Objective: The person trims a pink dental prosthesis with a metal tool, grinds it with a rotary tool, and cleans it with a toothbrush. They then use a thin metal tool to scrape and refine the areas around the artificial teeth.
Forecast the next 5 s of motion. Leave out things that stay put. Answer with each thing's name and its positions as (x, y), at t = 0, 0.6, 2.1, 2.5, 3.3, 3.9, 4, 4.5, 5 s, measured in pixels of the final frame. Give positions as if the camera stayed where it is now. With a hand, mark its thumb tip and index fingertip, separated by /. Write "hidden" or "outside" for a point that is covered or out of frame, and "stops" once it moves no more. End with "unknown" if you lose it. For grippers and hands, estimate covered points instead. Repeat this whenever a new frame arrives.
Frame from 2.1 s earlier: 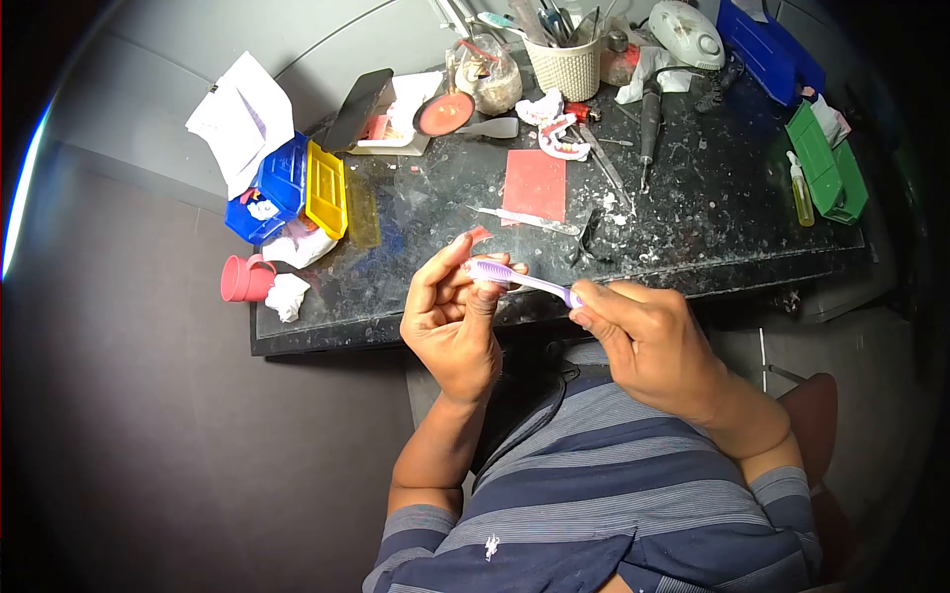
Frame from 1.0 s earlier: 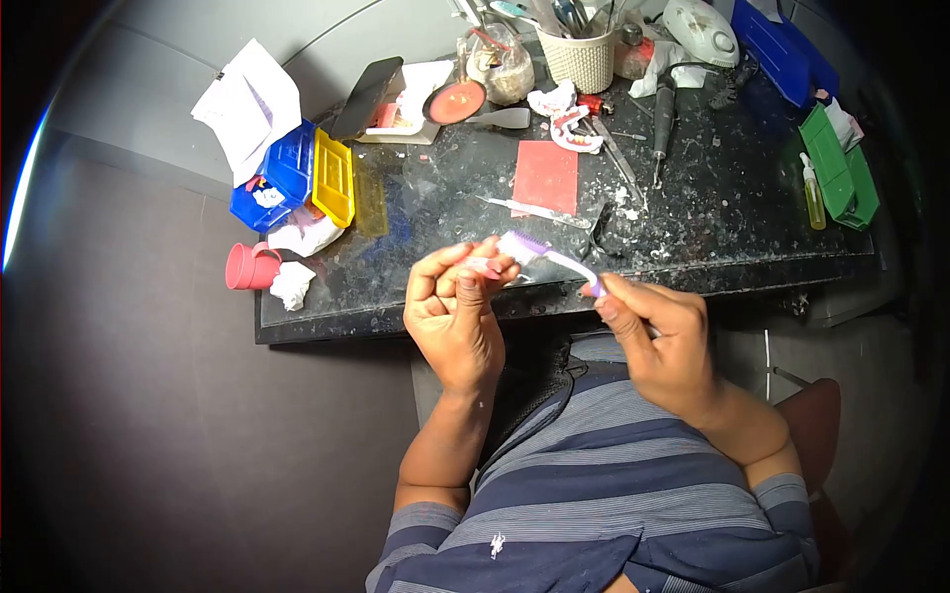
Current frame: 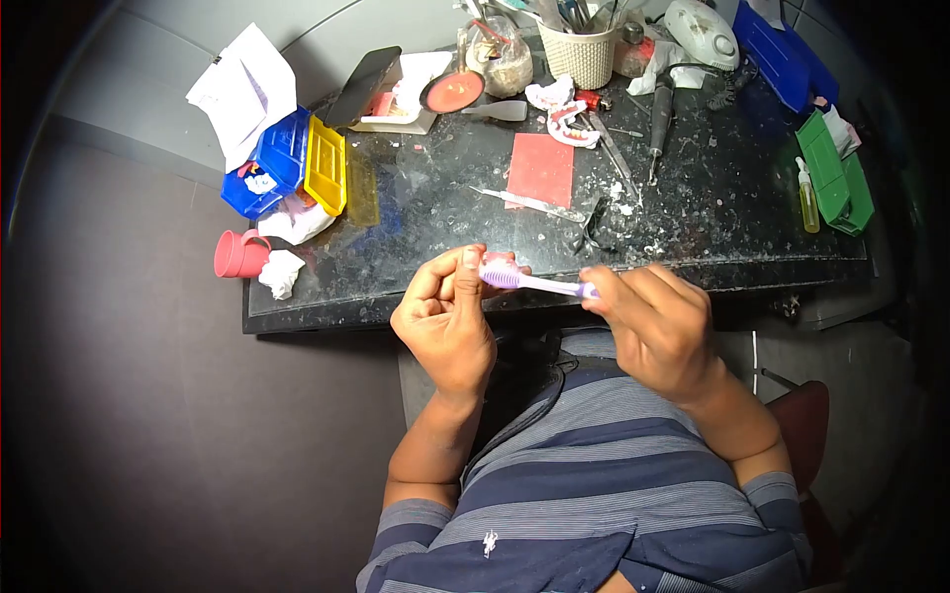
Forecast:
pink partial denture: (497, 261) (566, 295) (569, 310) (556, 307) (520, 305) (521, 301) (520, 298) (529, 293) (553, 319)
purple and white toothbrush: (585, 291) (619, 263) (624, 281) (665, 265) (633, 322) (622, 307) (621, 304) (633, 271) (662, 296)
left hand: (466, 253)/(477, 249) (545, 294)/(557, 301) (545, 285)/(551, 267) (558, 322)/(567, 283) (539, 319)/(502, 280) (536, 314)/(505, 282) (534, 311)/(503, 283) (529, 301)/(512, 283) (550, 330)/(527, 302)
right hand: (601, 299)/(599, 277) (588, 307)/(585, 298) (591, 322)/(595, 318) (611, 318)/(616, 299) (636, 309)/(651, 306) (620, 310)/(632, 305) (620, 311)/(633, 306) (634, 277)/(639, 275) (612, 319)/(606, 279)

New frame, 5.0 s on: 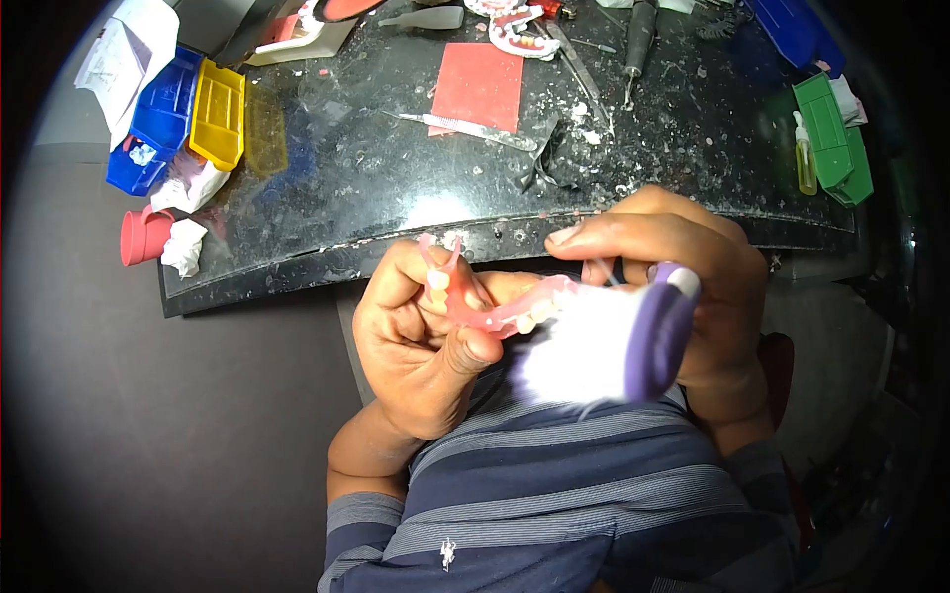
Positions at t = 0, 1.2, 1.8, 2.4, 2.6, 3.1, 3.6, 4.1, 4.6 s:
pink partial denture: (493, 316) (520, 285) (477, 232) (496, 233) (525, 233) (484, 224) (517, 233) (501, 244) (479, 218)
purple and white toothbrush: (671, 289) (704, 238) (635, 210) (644, 207) (595, 233) (679, 183) (586, 223) (602, 212) (615, 229)
left hand: (488, 341)/(452, 283) (504, 320)/(444, 229) (435, 242)/(488, 265) (474, 260)/(517, 280) (491, 265)/(528, 286) (444, 250)/(480, 266) (476, 261)/(514, 292) (472, 235)/(513, 271) (434, 238)/(480, 276)
right hand: (590, 323)/(579, 249) (601, 281)/(588, 234) (648, 197)/(648, 192) (638, 217)/(650, 209) (598, 231)/(614, 224) (675, 181)/(681, 180) (579, 231)/(599, 218) (602, 226)/(632, 193) (614, 225)/(632, 206)

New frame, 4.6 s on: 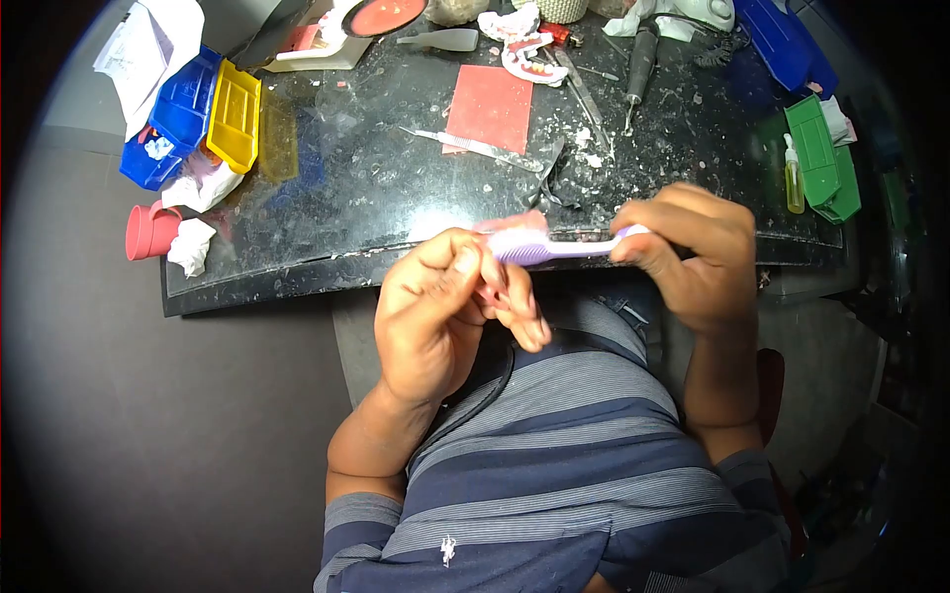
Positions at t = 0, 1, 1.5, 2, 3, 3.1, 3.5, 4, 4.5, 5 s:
pink partial denture: (497, 231) (484, 208) (448, 194) (437, 203) (501, 249) (497, 260) (504, 257) (501, 294) (432, 271) (432, 302)
purple and white toothbrush: (616, 245) (632, 229) (591, 238) (598, 241) (657, 192) (624, 241) (609, 230) (634, 272) (617, 127) (602, 141)
left hand: (455, 247)/(495, 284) (465, 229)/(504, 197) (443, 215)/(475, 189) (435, 228)/(453, 183) (469, 256)/(475, 244) (466, 277)/(479, 251) (446, 280)/(474, 255) (479, 287)/(464, 288) (410, 283)/(402, 279) (399, 319)/(403, 325)
right hand: (616, 240)/(632, 224) (629, 223)/(639, 220) (584, 241)/(606, 235) (597, 240)/(607, 236) (660, 189)/(660, 194) (619, 242)/(624, 237) (595, 263)/(614, 252) (620, 275)/(640, 267) (623, 124)/(644, 118) (475, 146)/(475, 132)

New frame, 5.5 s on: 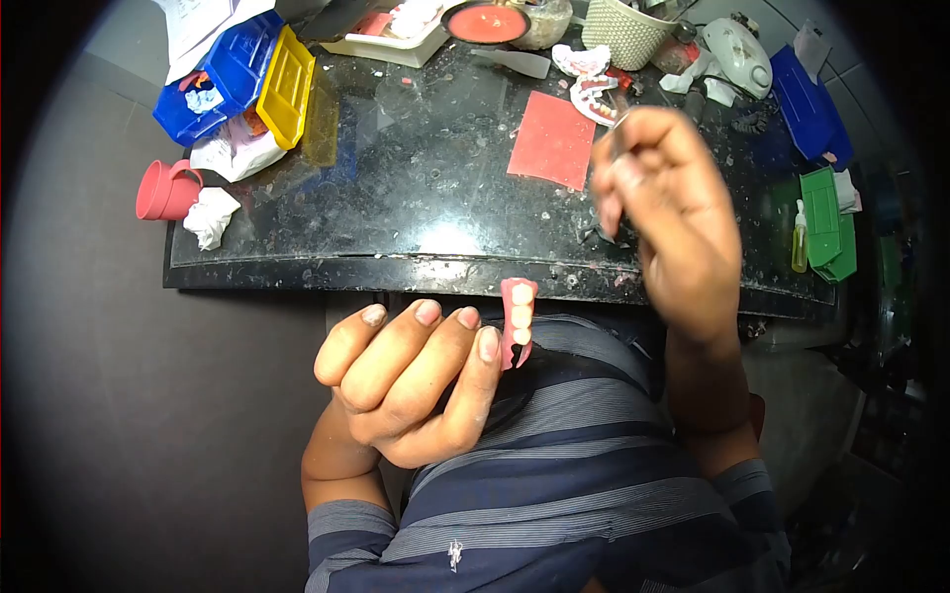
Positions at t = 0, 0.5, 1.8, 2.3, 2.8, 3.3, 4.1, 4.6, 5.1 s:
pink partial denture: (515, 325) (555, 360) (605, 389) (613, 405) (615, 399) (612, 398) (598, 392) (595, 388) (597, 379)
thin metal scalpel: (616, 148) (597, 274) (723, 304) (699, 315) (698, 311) (702, 314) (700, 318) (697, 316) (693, 295)
left hand: (479, 336)/(492, 351) (513, 315)/(532, 279) (585, 350)/(587, 300) (587, 354)/(582, 330) (612, 344)/(567, 322) (585, 353)/(578, 332) (603, 346)/(588, 332) (598, 335)/(576, 321) (586, 331)/(588, 323)
right hand: (624, 160)/(609, 140) (569, 320)/(571, 323) (784, 292)/(717, 280) (734, 335)/(681, 308) (724, 308)/(666, 317) (723, 316)/(664, 325) (677, 323)/(646, 329) (666, 321)/(642, 324) (684, 295)/(654, 313)

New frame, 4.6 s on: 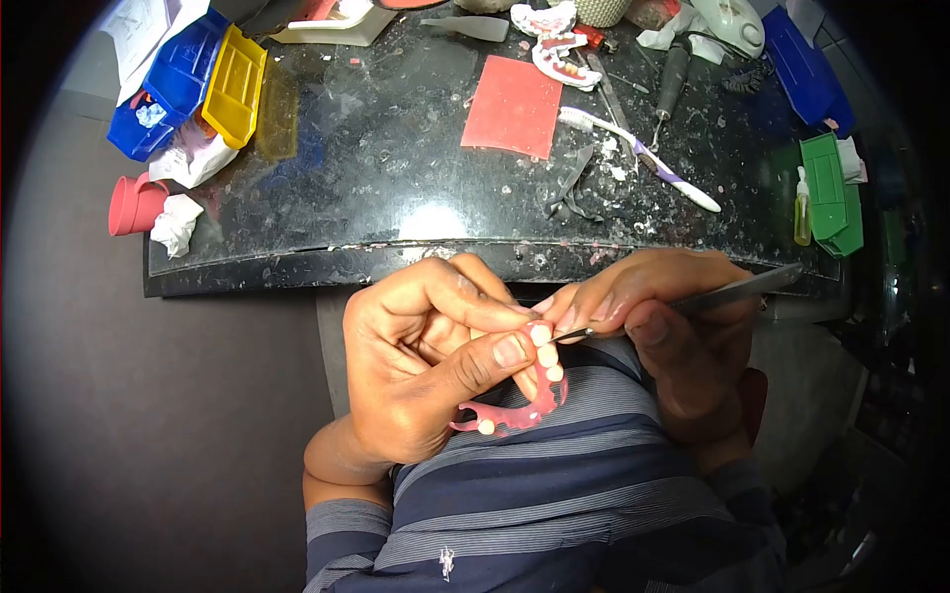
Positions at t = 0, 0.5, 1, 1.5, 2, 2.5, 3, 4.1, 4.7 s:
pink partial denture: (539, 403) (547, 388) (547, 398) (540, 392) (551, 378) (557, 427) (565, 390) (582, 369) (578, 343)
thin metal scalpel: (678, 307) (675, 281) (683, 296) (676, 295) (677, 267) (753, 291) (685, 370) (689, 321) (678, 305)
left hand: (543, 338)/(516, 321) (532, 330)/(534, 321) (556, 331)/(525, 318) (543, 325)/(525, 314) (547, 320)/(531, 311) (555, 376)/(524, 352) (543, 359)/(532, 276) (568, 357)/(506, 300) (528, 345)/(490, 296)
right hand: (632, 319)/(603, 321) (657, 284)/(619, 306) (685, 310)/(625, 310) (637, 308)/(609, 310) (674, 261)/(628, 281) (776, 308)/(722, 290) (627, 383)/(591, 342) (697, 336)/(636, 323) (667, 312)/(625, 309)

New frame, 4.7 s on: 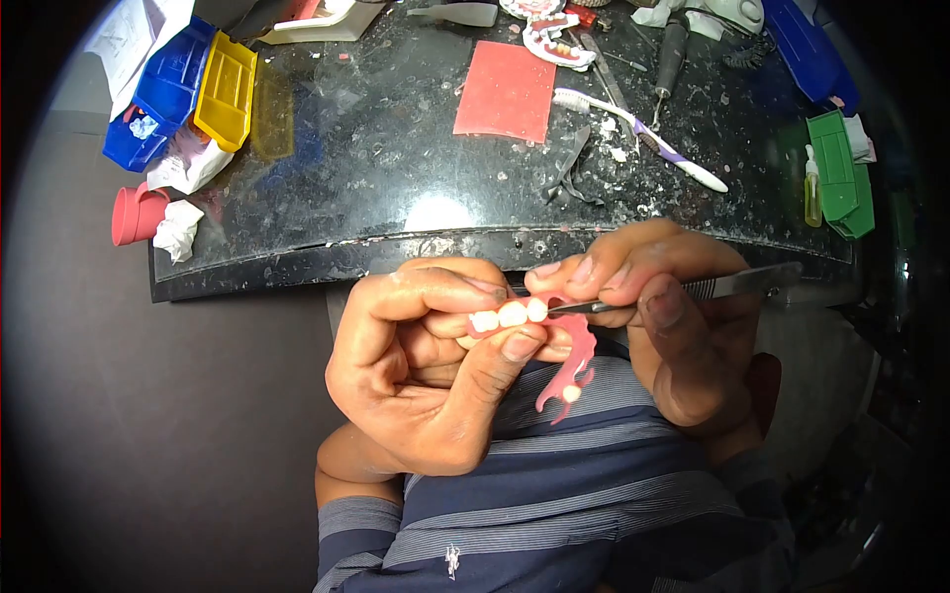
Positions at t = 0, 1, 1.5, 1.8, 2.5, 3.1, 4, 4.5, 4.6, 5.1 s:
pink partial denture: (572, 335) (518, 279) (481, 304) (507, 308) (486, 306) (488, 305) (493, 299) stops
thin metal scalpel: (678, 292) (671, 279) (672, 340) (661, 362) (637, 297) (642, 302) (639, 281) (637, 286) (637, 289) (634, 281)
left hand: (519, 338)/(475, 287) (404, 268)/(477, 168) (436, 275)/(470, 263) (476, 286)/(467, 255) (438, 302)/(495, 212) (443, 298)/(503, 210) (452, 282)/(502, 224) (443, 265)/(507, 230) (446, 267)/(509, 231) (452, 268)/(484, 261)
right hand: (666, 300)/(620, 297) (649, 289)/(612, 236) (677, 412)/(631, 325) (634, 449)/(616, 355) (654, 309)/(595, 310) (628, 323)/(586, 310) (647, 283)/(588, 292) (644, 296)/(585, 304) (639, 297)/(584, 301) (614, 288)/(579, 297)

